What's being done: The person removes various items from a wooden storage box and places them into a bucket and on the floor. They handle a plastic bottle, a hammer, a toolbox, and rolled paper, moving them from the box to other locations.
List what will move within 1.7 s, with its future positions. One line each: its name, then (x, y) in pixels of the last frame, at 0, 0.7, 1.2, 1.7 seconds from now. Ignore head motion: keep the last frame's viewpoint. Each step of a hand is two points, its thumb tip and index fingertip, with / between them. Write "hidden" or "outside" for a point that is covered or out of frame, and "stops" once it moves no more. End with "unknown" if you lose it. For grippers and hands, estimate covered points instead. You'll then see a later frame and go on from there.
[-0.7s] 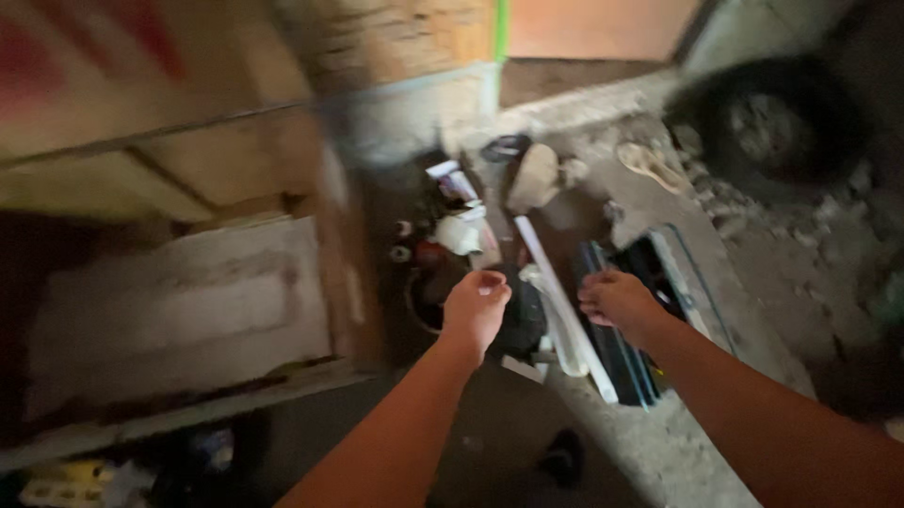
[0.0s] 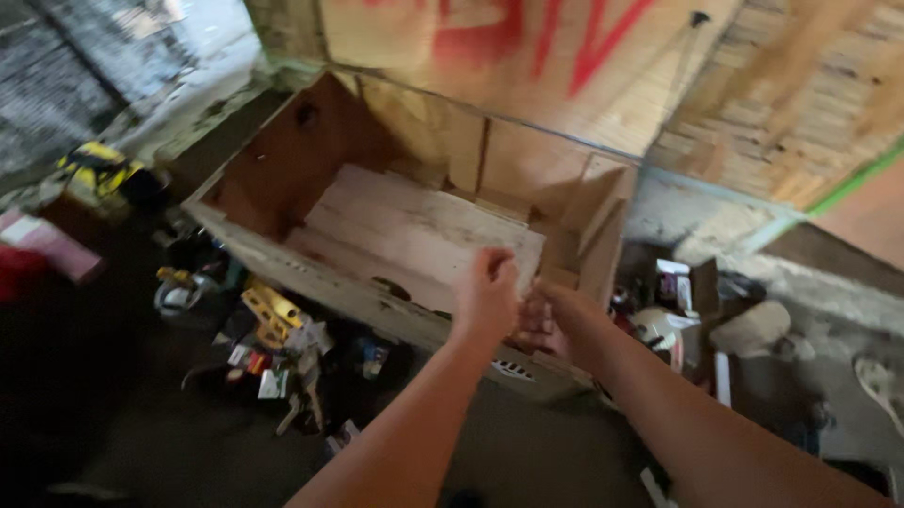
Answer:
left hand: (511, 264)/(511, 256) (386, 99)/(413, 129) (461, 81)/(479, 102) (590, 110)/(601, 136)
right hand: (532, 276)/(524, 297) (455, 220)/(448, 204) (533, 158)/(531, 165) (634, 157)/(626, 167)

